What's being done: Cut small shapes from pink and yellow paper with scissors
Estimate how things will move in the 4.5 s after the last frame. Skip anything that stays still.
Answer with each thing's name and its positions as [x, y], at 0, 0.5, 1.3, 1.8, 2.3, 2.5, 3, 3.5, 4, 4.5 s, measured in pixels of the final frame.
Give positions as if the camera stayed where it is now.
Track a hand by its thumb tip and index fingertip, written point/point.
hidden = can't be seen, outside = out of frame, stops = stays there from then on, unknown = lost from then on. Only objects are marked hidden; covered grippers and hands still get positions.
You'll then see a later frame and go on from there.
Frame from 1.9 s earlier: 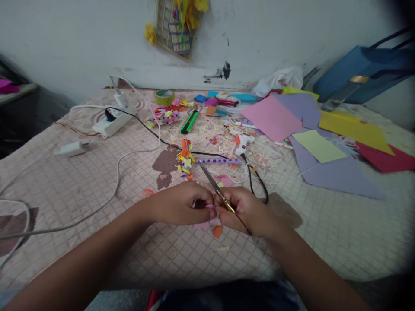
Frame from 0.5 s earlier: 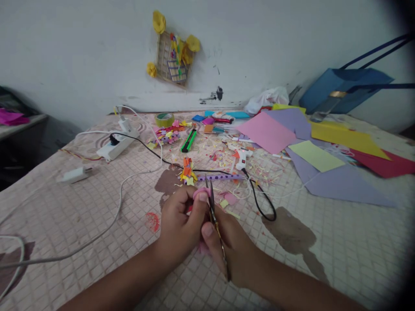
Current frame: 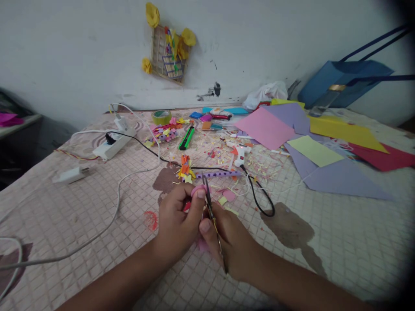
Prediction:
gold-handled scissors: [212, 218] [212, 214] [216, 214] stops
right hand: [197, 228]/[199, 224] [195, 226]/[201, 229] [201, 227]/[211, 233] [201, 226]/[212, 232] [202, 225]/[215, 233] [206, 223]/[215, 233] [207, 224]/[213, 233] [206, 225]/[214, 231] [204, 224]/[214, 232] [211, 223]/[220, 238]

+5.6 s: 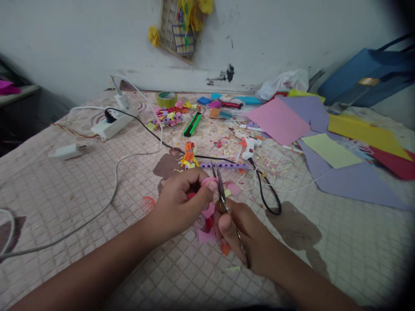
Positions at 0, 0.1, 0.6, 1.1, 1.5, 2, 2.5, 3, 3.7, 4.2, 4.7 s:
gold-handled scissors: [224, 206] [224, 206] [223, 206] [223, 205] [222, 204] [223, 206] [223, 210] [223, 209] [222, 204] [244, 185] [252, 185]
small rounded pink paper piece: [209, 182] [209, 182] [208, 182] [208, 181] [208, 181] [207, 180] [207, 183] [208, 184] [207, 183] [224, 194] [226, 193]
left hand: [216, 184]/[209, 198] [215, 184]/[209, 199] [213, 182]/[208, 197] [213, 182]/[208, 196] [213, 181]/[207, 198] [213, 182]/[209, 197] [214, 187]/[204, 198] [215, 188]/[205, 200] [213, 187]/[207, 198] [217, 200]/[215, 204] [220, 209]/[221, 206]
right hand: [218, 215]/[223, 230] [217, 216]/[224, 229] [216, 216]/[220, 228] [212, 218]/[221, 227] [211, 218]/[218, 225] [219, 219]/[221, 234] [220, 222]/[219, 235] [217, 221]/[222, 235] [212, 220]/[222, 232] [226, 197]/[228, 207] [224, 202]/[233, 206]

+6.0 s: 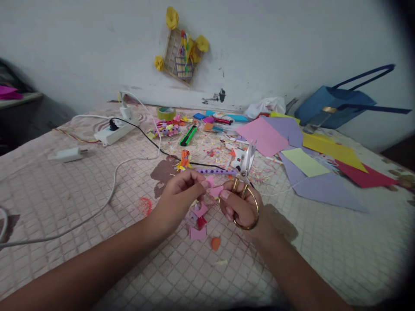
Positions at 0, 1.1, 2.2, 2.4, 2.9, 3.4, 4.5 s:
gold-handled scissors: [244, 180] [241, 182] [245, 181] [245, 181] [247, 179] [256, 176] [274, 172]
small rounded pink paper piece: [215, 187] [216, 190] [219, 193] [219, 193] [222, 191] [231, 184] [249, 175]
angular pink paper scrap: [198, 233] [198, 233] [198, 233] [198, 233] [198, 233] [205, 211] hidden
left hand: [209, 184]/[206, 188] [218, 193]/[215, 190] [217, 198]/[222, 192] [216, 197]/[221, 192] [191, 233]/[188, 233] [201, 212]/[201, 215] [217, 164]/[218, 162]
right hand: [220, 192]/[225, 198] [221, 194]/[221, 197] [223, 191]/[226, 199] [222, 191]/[226, 201] [225, 188]/[227, 195] [234, 183]/[237, 191] [252, 175]/[253, 182]

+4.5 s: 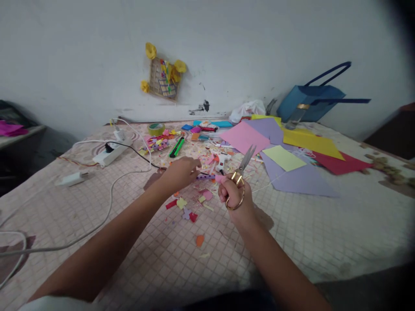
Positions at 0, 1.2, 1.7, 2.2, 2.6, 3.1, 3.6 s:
gold-handled scissors: [239, 175] [272, 153] [273, 153] [328, 158] [332, 156] [324, 155] [314, 153]
small rounded pink paper piece: [220, 179] [250, 159] [252, 158] [296, 150] [301, 149] [293, 148] [286, 150]
purple polka-dot paper strip: [205, 177] [205, 177] [205, 177] [205, 177] [205, 177] [203, 174] [133, 231]
left hand: [199, 172]/[201, 169] [172, 180]/[173, 175] [200, 194]/[199, 195] [213, 195]/[212, 192] [210, 201]/[208, 205] [197, 174]/[199, 173] [142, 224]/[141, 217]
right hand: [222, 179]/[224, 184] [247, 159]/[249, 164] [251, 158]/[253, 164] [294, 151]/[295, 154] [300, 151]/[302, 153] [292, 152]/[293, 151] [287, 152]/[287, 153]

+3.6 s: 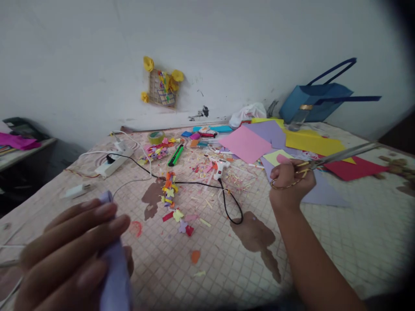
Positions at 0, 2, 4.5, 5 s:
gold-handled scissors: [313, 164] [375, 139] hidden [338, 155]
small rounded pink paper piece: [283, 160] [307, 144] [191, 243] [191, 243]
pale yellow paper sheet: [275, 158] [275, 158] hidden [309, 160]
purple polka-dot paper strip: [114, 259] hidden [119, 241] [119, 241]
left hand: [129, 247]/[115, 252] [267, 166]/[278, 161] [200, 220]/[199, 227] [195, 206]/[191, 214]
right hand: [284, 162]/[283, 164] [308, 145]/[313, 156] unknown

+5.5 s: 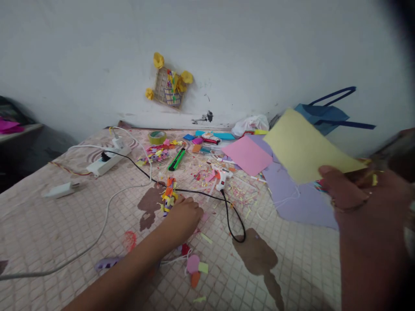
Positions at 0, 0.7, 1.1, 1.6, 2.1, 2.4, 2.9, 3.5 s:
gold-handled scissors: [370, 171] [249, 191] [246, 195] [242, 200] [252, 196] [255, 193] [233, 209] [238, 235]
pale yellow paper sheet: [306, 149] [216, 203] [215, 213] [214, 227] [222, 227] [212, 204] [197, 209] [172, 221]
left hand: [200, 219]/[199, 223] [193, 202]/[199, 204] [197, 213]/[201, 209] [200, 214]/[202, 209] [202, 240]/[196, 251] [194, 210]/[190, 219] [186, 199]/[186, 204] [178, 201]/[175, 209]
right hand: [313, 171]/[320, 174] [237, 206]/[242, 209] unknown

